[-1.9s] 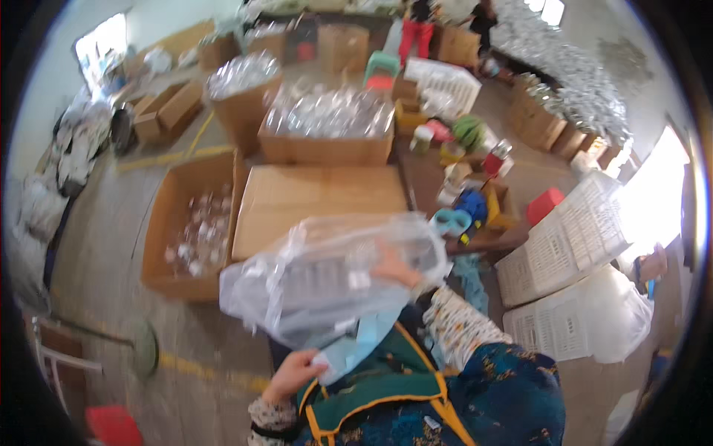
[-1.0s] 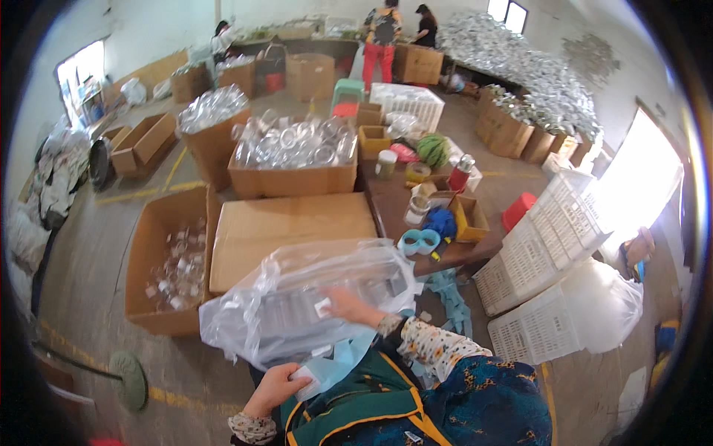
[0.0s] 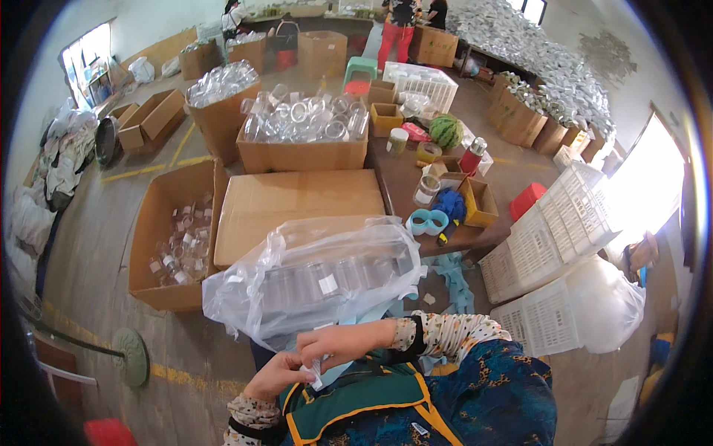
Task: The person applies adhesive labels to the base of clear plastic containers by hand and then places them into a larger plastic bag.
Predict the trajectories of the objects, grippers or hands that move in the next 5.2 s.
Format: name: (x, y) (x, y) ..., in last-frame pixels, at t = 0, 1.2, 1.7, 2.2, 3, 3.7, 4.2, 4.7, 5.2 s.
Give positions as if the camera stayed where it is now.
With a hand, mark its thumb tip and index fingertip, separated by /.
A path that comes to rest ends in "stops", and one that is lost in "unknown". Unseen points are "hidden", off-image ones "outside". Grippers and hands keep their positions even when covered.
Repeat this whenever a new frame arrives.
light blue label backing strip: (325, 372) (318, 351) (318, 349) (316, 349) (284, 348) (312, 379) (308, 347) (303, 339) (302, 339)
clear plastic jar: (325, 280) (325, 280) (325, 280) (317, 276) (122, 265) hidden hidden hidden hidden
small white adhesive label: hidden hidden hidden hidden hidden (287, 381) (310, 268) (298, 280) (302, 281)
left hand: (314, 374)/(319, 369) (295, 363)/(300, 363) (298, 362)/(302, 363) (296, 362)/(301, 362) (263, 340)/(264, 339) (286, 380)/(297, 371) (287, 371)/(294, 364) (285, 366)/(291, 362) (289, 357)/(289, 354)
right hand: (326, 373)/(311, 364) (350, 267)/(342, 267) (351, 271)/(337, 260) (337, 271)/(327, 252) (238, 323)/(220, 314) (302, 372)/(289, 368) (310, 261)/(305, 257) (302, 282)/(297, 280) (301, 296)/(293, 290)

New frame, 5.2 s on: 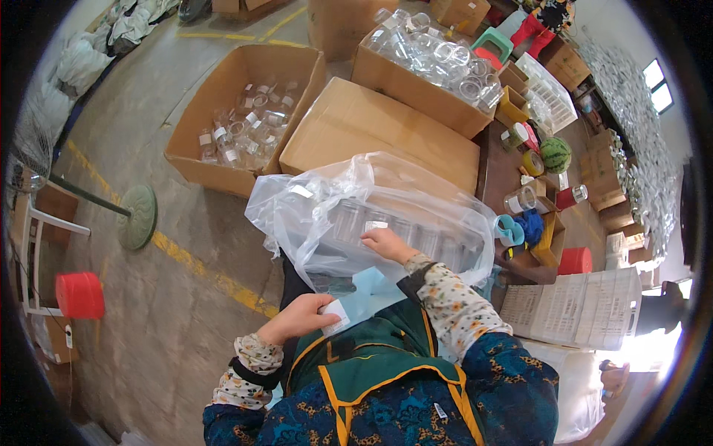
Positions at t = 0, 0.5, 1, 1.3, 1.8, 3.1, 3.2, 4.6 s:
light blue label backing strip: (362, 301) (378, 324) (377, 327) (366, 308) (360, 291) (358, 297) (361, 304) (386, 344)
clear plastic jar: (375, 227) (375, 227) (375, 227) (375, 227) (375, 227) (185, 124) (186, 131) hidden
small white adhesive label: (375, 226) (376, 230) (376, 230) (376, 230) (376, 230) (185, 128) (184, 135) hidden
left hand: (340, 316)/(337, 310) (361, 334)/(363, 325) (356, 337)/(361, 334) (333, 328)/(339, 324) (331, 316)/(337, 314) (334, 309)/(336, 306) (336, 307)/(336, 305) (368, 344)/(377, 340)
right hand: (367, 242)/(361, 231) (402, 317)/(386, 299) (408, 313)/(406, 308) (424, 224)/(420, 213) (404, 233)/(397, 227) (321, 269)/(301, 247) (331, 293)/(311, 274) (382, 340)/(371, 332)

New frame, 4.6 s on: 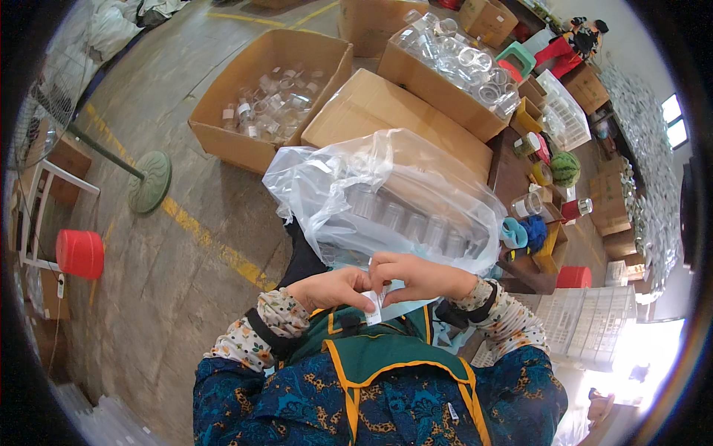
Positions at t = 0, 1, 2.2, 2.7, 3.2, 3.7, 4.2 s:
light blue label backing strip: (390, 308) (391, 301) (379, 285) (369, 282) (365, 276) (364, 266) (421, 312)
clear plastic jar: (363, 202) (363, 202) (363, 202) (363, 202) (362, 197) (277, 86) hidden
left hand: (373, 307)/(382, 305) (380, 295)/(381, 296) (346, 289)/(349, 289) (337, 281)/(342, 283) (337, 275)/(342, 278) (341, 261)/(343, 265) (413, 319)/(404, 314)
right hand: (387, 302)/(378, 291) (386, 296)/(380, 285) (417, 188)/(418, 180) (367, 198)/(357, 191) (365, 199)/(369, 179) (335, 129)/(336, 113) (413, 315)/(414, 320)

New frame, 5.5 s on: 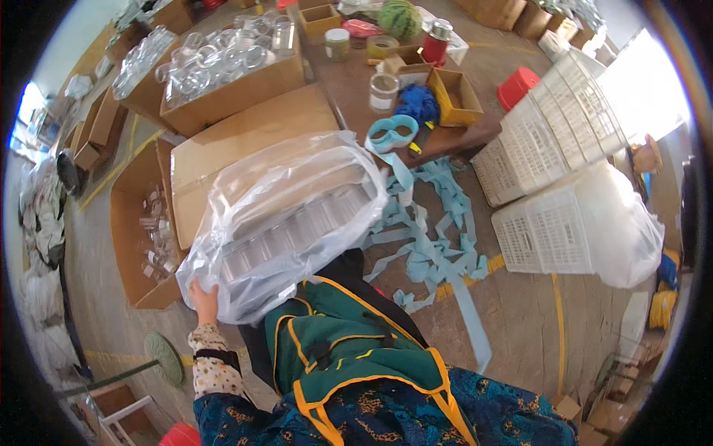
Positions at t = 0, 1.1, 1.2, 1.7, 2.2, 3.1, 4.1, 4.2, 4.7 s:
large translucent plastic bag of clear jars: (284, 226) (270, 218) (260, 232) (182, 185) (191, 133) (264, 146) stops
left hand: (217, 283)/(194, 271) (167, 298)/(164, 286) (149, 309)/(146, 297) (72, 341)/(70, 330) (42, 242)/(44, 232) (112, 252)/(119, 242) (311, 259)/(309, 259) (308, 261)/(306, 261) (252, 245)/(256, 234)
right hand: (525, 378)/(525, 381) (360, 194)/(358, 189) (353, 187)/(351, 179) (272, 19)/(267, 21) outside (423, 270)/(422, 264) (405, 303)/(404, 308) (403, 292)/(402, 298) (392, 182)/(388, 189)

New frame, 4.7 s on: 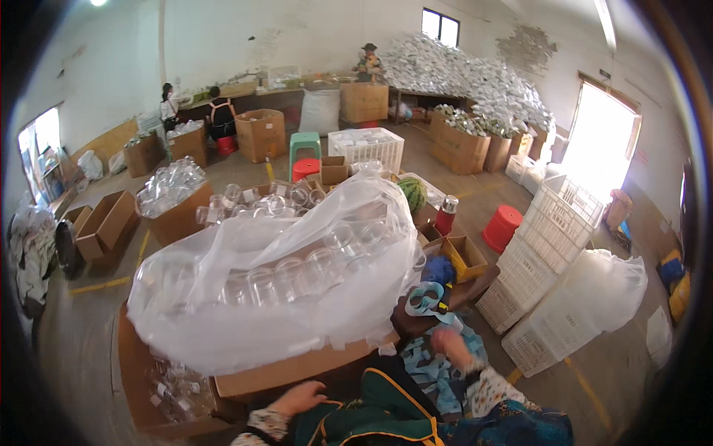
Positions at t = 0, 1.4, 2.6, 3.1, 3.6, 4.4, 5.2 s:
large translucent plastic bag of clear jars: (278, 279) (285, 295) (260, 296) (264, 282) (252, 293) (270, 296) (280, 297)
left hand: (322, 397)/(321, 388) (221, 361)/(211, 340) unknown
right hand: (437, 334)/(434, 339) (407, 243)/(401, 238) (382, 261)/(361, 232) (378, 256)/(367, 232) (351, 246)/(358, 232) (376, 212)/(378, 216) (370, 210)/(371, 224)

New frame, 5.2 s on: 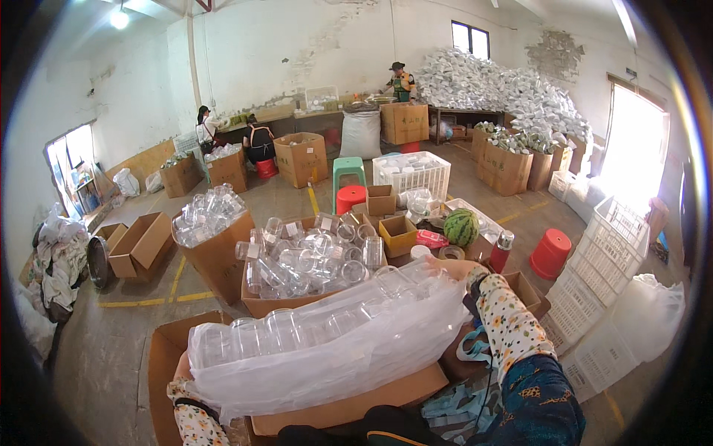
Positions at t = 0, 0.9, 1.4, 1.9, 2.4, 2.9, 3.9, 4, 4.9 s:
long strip of white labels: hidden hidden hidden (491, 348) (506, 315) (619, 277) outside outside outside
left hand: (197, 344)/(208, 345) (230, 403)/(211, 377) (254, 440)/(245, 424) outside outside outside/(418, 440) outside/(231, 422) outside/(220, 421) (281, 428)/(284, 411)
right hand: (429, 255)/(429, 267) (472, 325)/(468, 314) (482, 327)/(479, 315) (481, 361)/(484, 351) (507, 288)/(505, 287) (663, 245)/(655, 216) (520, 412)/(519, 369) (521, 404)/(515, 367) (493, 418)/(497, 415)

